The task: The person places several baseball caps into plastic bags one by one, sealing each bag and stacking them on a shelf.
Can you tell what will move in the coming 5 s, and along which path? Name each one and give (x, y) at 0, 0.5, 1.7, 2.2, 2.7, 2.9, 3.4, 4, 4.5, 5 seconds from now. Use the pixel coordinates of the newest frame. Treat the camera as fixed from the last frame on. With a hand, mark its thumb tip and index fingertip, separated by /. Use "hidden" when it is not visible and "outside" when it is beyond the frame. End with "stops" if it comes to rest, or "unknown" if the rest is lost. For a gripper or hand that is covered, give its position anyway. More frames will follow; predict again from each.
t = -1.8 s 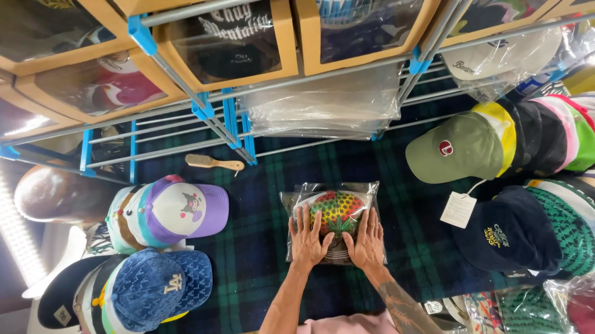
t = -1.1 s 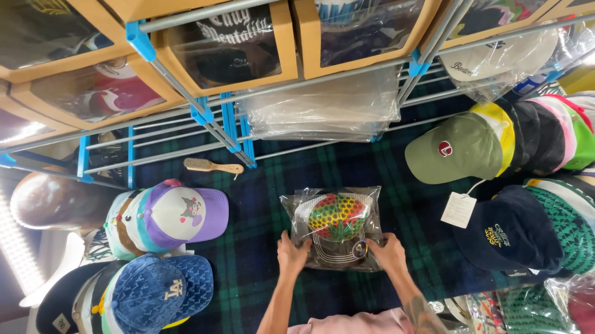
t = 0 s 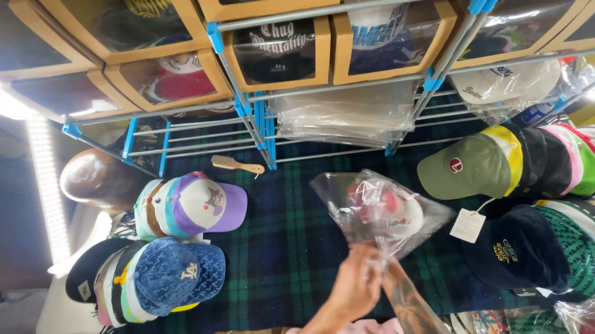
bagged red, yellow and green patterned cap: (383, 213) (338, 239) outside outside outside outside outside stops
left hand: (374, 263)/(379, 256) (317, 248)/(303, 249) outside outside outside outside (420, 250)/(420, 237) (320, 170)/(317, 158) (278, 110)/(266, 109) (286, 137)/(278, 135)
right hand: (370, 229)/(371, 224) (391, 244)/(392, 247) outside outside outside outside (461, 269)/(449, 274) (383, 115)/(386, 119) (384, 99)/(386, 99) (402, 129)/(401, 128)

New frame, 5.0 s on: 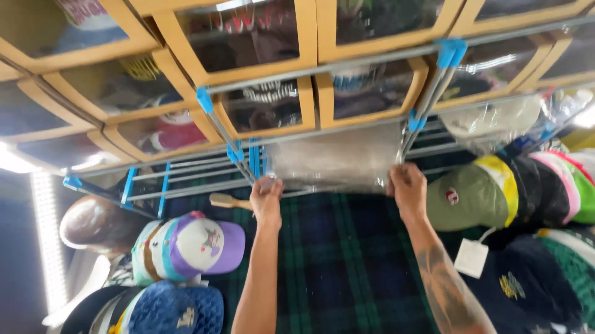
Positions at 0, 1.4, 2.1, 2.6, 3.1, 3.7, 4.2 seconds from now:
clear plastic bag: (330, 165) (337, 266) (329, 265) (327, 272) (337, 274) (338, 267) (352, 265)
left hand: (280, 182)/(272, 181) (280, 309)/(286, 313) (332, 267)/(326, 247) (361, 283)/(361, 285) (292, 209)/(299, 215) (300, 330)/(297, 326) outside
right hand: (393, 171)/(393, 169) (401, 220)/(390, 224) (371, 247)/(371, 245) (373, 270)/(375, 277) (385, 268)/(385, 257) (344, 255)/(354, 236) (351, 234)/(348, 223)

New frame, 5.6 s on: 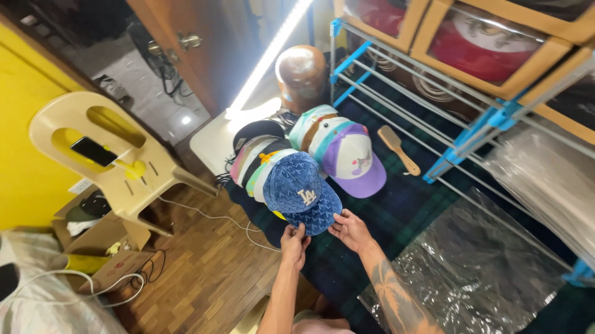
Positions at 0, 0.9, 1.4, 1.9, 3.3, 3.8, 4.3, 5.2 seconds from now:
blue LA baseball cap: (301, 193) outside outside outside (478, 295) (460, 274) (487, 278) (476, 259)
clear plastic bag: (465, 274) (456, 282) (475, 280) (490, 278) (469, 255) (477, 315) (476, 326) (440, 299)
left hand: (304, 223)/(300, 227) (406, 327)/(412, 321) (446, 316)/(437, 317) (466, 333)/(466, 330) outside outside (418, 323)/(423, 327) (402, 252)/(405, 256)
right hand: (333, 215)/(339, 215) outside outside outside outside (454, 307)/(451, 301) (422, 333)/(413, 328) (493, 314)/(485, 314)

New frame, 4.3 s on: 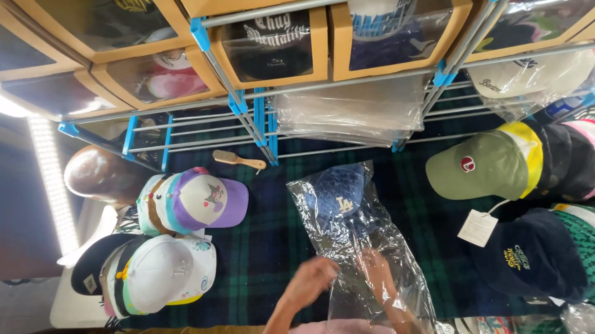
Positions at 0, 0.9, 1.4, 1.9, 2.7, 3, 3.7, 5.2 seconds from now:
blue LA baseball cap: (342, 202) (333, 193) (335, 193) (339, 184) (339, 228) (338, 230) (338, 229) (347, 213)
clear plastic bag: (358, 241) (346, 237) (347, 236) (342, 190) (340, 233) (338, 234) (338, 233) (344, 217)
left hand: (330, 277)/(337, 275) (298, 231)/(302, 231) (308, 233)/(298, 211) (295, 198)/(290, 204) (334, 244)/(319, 220) (334, 247)/(319, 224) (327, 246)/(312, 224) (298, 235)/(305, 225)
right hand: (353, 273)/(348, 274) (381, 211)/(378, 216) (388, 215)/(392, 197) (397, 188)/(395, 188) (350, 239)/(366, 215) (349, 243)/(366, 218) (355, 241)/(370, 219) (393, 226)/(390, 219)

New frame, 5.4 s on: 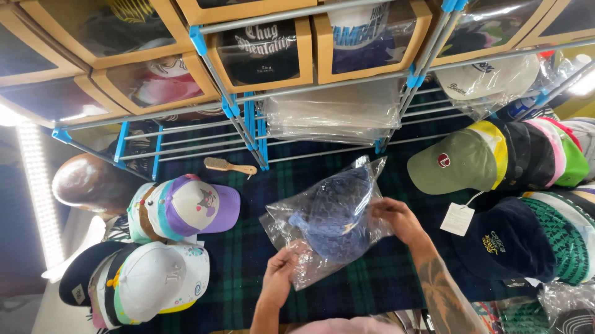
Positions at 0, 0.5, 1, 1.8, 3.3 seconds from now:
blue LA baseball cap: (337, 215) (335, 220) (405, 225) outside outside
clear plastic bag: (327, 221) (333, 222) (401, 225) outside outside
left hand: (297, 253)/(304, 241) (284, 236)/(292, 231) (352, 217)/(359, 212) outside outside
right hand: (374, 211)/(368, 205) (381, 234)/(381, 231) (453, 272)/(450, 267) outside outside

